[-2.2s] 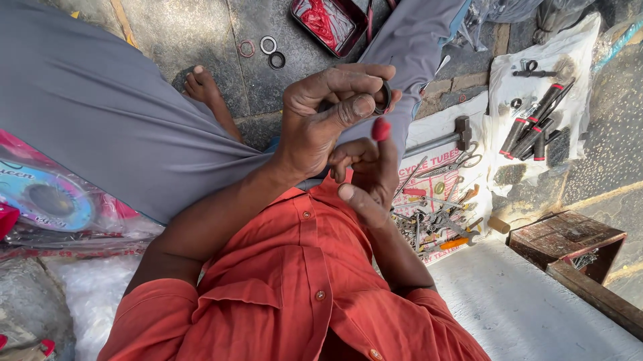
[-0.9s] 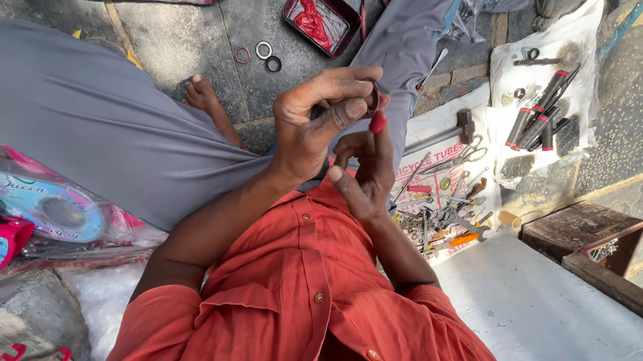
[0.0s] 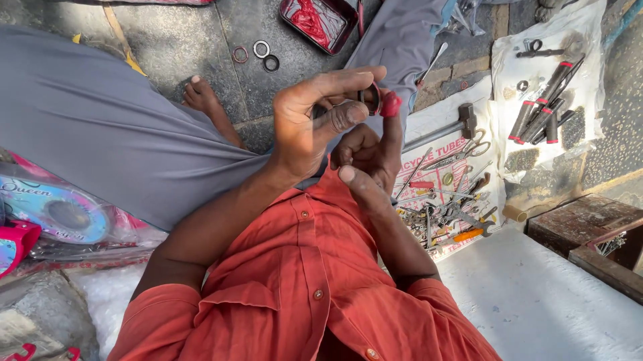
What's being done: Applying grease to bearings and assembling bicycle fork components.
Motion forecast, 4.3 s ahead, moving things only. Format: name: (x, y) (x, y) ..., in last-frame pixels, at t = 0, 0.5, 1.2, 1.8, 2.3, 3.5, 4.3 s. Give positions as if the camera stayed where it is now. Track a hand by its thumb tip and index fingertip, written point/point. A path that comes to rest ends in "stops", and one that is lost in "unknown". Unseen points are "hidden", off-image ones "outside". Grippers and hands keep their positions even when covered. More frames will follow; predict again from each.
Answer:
dark bearing ring: (371, 99) (368, 97) (365, 98) (362, 97) (368, 99) (360, 92) hidden
left hand: (360, 112)/(362, 83) (357, 108)/(358, 86) (357, 109)/(360, 81) (356, 109)/(359, 86) (358, 112)/(363, 93) (353, 102)/(357, 56) (179, 45)/(200, 40)
right hand: (343, 175)/(390, 102) (333, 179)/(380, 114) (347, 179)/(387, 106) (335, 177)/(378, 115) (344, 164)/(386, 102) (372, 137)/(454, 78) (258, 50)/(238, 5)

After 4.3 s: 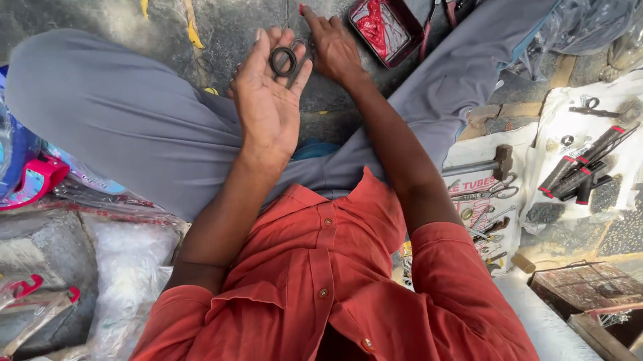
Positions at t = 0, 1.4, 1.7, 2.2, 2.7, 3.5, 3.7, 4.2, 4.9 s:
dark bearing ring: (283, 60) hidden (381, 116) (396, 121) (397, 127) (393, 124) (399, 125) (397, 127) (396, 131)
dark bearing ring: (282, 64) hidden (348, 118) (356, 121) (359, 126) (356, 125) (357, 129) (357, 130) (356, 135)
left hand: (256, 38)/(276, 36) (367, 108)/(392, 130) (369, 130)/(392, 100) (376, 119)/(390, 98) (381, 133)/(389, 108) (384, 133)/(391, 108) (382, 134)/(389, 118) (385, 139)/(390, 117) (386, 141)/(391, 117)
right hand: (316, 47)/(309, 0) (396, 111)/(415, 66) (404, 190)/(459, 120) (382, 204)/(408, 117) (358, 181)/(412, 132) (350, 173)/(402, 139) (362, 173)/(412, 128) (362, 175)/(410, 141) (362, 181)/(408, 145)

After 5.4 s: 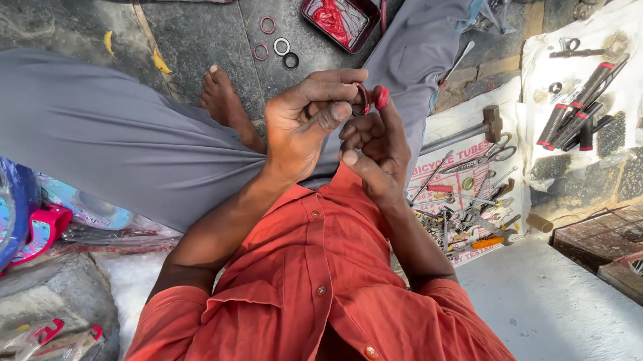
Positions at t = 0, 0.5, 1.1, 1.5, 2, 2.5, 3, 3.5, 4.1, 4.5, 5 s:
dark bearing ring: (360, 99) (351, 94) (352, 89) (354, 94) (355, 95) (354, 97) (362, 100) (372, 112) (369, 112) (363, 97) (364, 104)
dark bearing ring: (312, 108) (313, 108) (316, 107) (318, 106) (317, 107) (317, 109) (315, 115) (329, 117) (331, 117) (325, 109) (327, 112)
left hand: (343, 112)/(346, 99) (345, 109)/(344, 84) (346, 105)/(346, 83) (345, 107)/(347, 77) (343, 104)/(345, 82) (348, 108)/(351, 77) (351, 111)/(355, 92) (361, 125)/(369, 100) (358, 123)/(365, 93) (350, 111)/(355, 82) (350, 114)/(356, 88)
right hand: (350, 156)/(380, 90) (338, 161)/(366, 115) (361, 141)/(366, 108) (345, 160)/(402, 91) (343, 162)/(400, 91) (340, 179)/(394, 122) (355, 162)/(383, 114) (384, 165)/(390, 126) (373, 175)/(435, 104) (384, 197)/(425, 108) (364, 185)/(424, 126)

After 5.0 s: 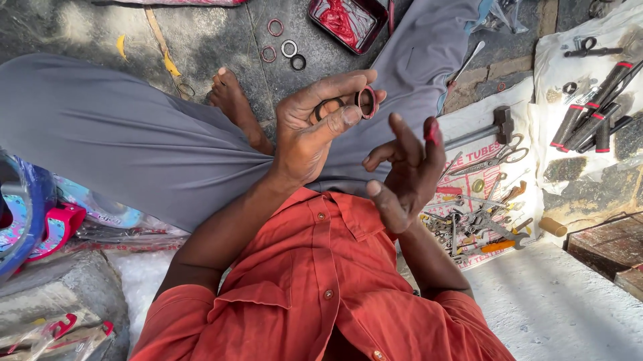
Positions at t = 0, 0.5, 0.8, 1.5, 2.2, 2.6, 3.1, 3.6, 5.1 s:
dark bearing ring: (367, 102) (362, 94) (362, 96) (363, 98) (346, 83) (302, 39) (298, 30) (294, 21) (294, 21)
dark bearing ring: (330, 110) (324, 107) (321, 109) (326, 112) (320, 99) (174, 41) (174, 36) (194, 39) (332, 100)
left hand: (353, 113)/(359, 86) (351, 109)/(355, 83) (348, 108)/(353, 90) (348, 105)/(350, 61) (308, 61)/(333, 41) (173, 38)/(172, 9) (156, 49)/(172, 38) (172, 48)/(185, 36) (333, 122)/(323, 84)
right hand: (368, 185)/(429, 125) (365, 194)/(417, 123) (343, 177)/(400, 116) (370, 155)/(455, 112) (353, 95)/(357, 40) (307, 49)/outside (268, 32)/outside (278, 30)/outside (341, 207)/(398, 120)

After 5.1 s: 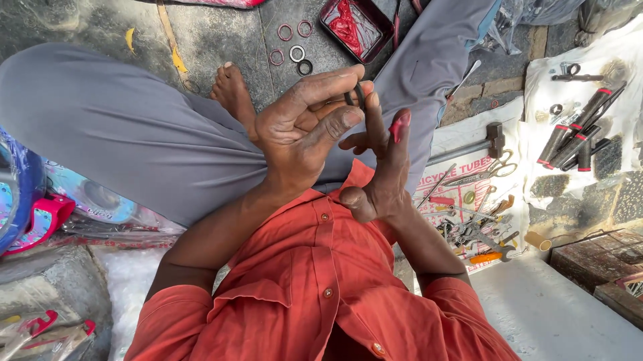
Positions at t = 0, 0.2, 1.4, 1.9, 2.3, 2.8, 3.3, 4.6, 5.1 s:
dark bearing ring: (356, 95) (350, 90) (363, 96) (359, 93) (362, 93) (365, 93) (371, 102) (367, 96) (371, 105)
left hand: (354, 116)/(348, 79) (345, 113)/(344, 80) (355, 113)/(353, 82) (353, 111)/(351, 80) (351, 111)/(353, 85) (353, 110)/(352, 86) (358, 120)/(360, 89) (359, 113)/(356, 83) (363, 118)/(364, 74)
right hand: (355, 200)/(415, 118) (366, 212)/(423, 127) (347, 170)/(382, 88) (339, 168)/(379, 108) (345, 149)/(383, 110) (353, 178)/(384, 102) (357, 163)/(395, 96) (389, 182)/(386, 94) (373, 181)/(386, 105)

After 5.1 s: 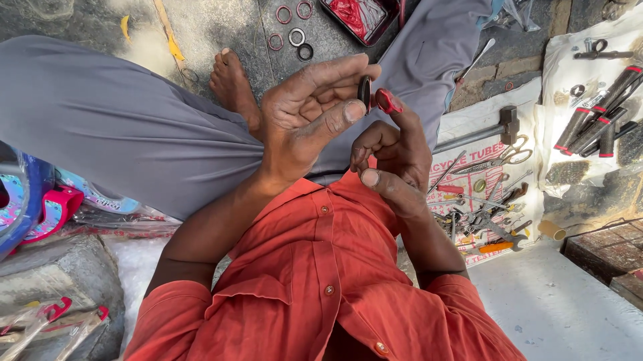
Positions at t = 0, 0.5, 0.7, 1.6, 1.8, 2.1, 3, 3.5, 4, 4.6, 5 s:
left hand: (355, 108)/(356, 58) (357, 112)/(360, 80) (354, 110)/(357, 78) (347, 112)/(348, 77) (345, 108)/(346, 71) (349, 102)/(347, 75) (356, 108)/(349, 78) (342, 112)/(344, 86) (351, 116)/(351, 80) (358, 124)/(358, 95) (351, 120)/(358, 100)
right hand: (367, 175)/(383, 92) (371, 183)/(373, 99) (369, 186)/(373, 102) (345, 157)/(392, 100) (340, 163)/(382, 93) (336, 161)/(382, 83) (344, 133)/(382, 85) (346, 177)/(375, 101) (345, 175)/(393, 111) (341, 174)/(386, 102) (345, 167)/(396, 99)

